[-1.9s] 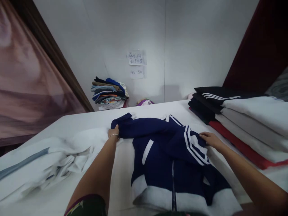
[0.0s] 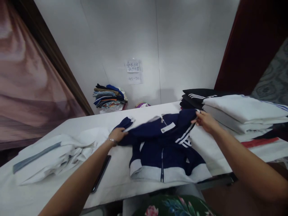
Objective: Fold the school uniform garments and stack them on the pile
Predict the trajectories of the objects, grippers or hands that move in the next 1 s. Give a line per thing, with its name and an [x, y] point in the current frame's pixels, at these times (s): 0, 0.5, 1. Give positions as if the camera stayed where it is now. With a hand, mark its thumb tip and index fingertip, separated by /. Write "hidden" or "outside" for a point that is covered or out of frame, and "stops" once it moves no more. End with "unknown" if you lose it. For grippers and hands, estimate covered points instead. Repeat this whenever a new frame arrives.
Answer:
navy school jacket with white stripes: [162, 144] [157, 124] [153, 116]
left hand: [126, 133]/[126, 133] [66, 76]/[72, 79] [98, 78]/[53, 58]
right hand: [196, 112]/[193, 114] [254, 66]/[253, 58] unknown

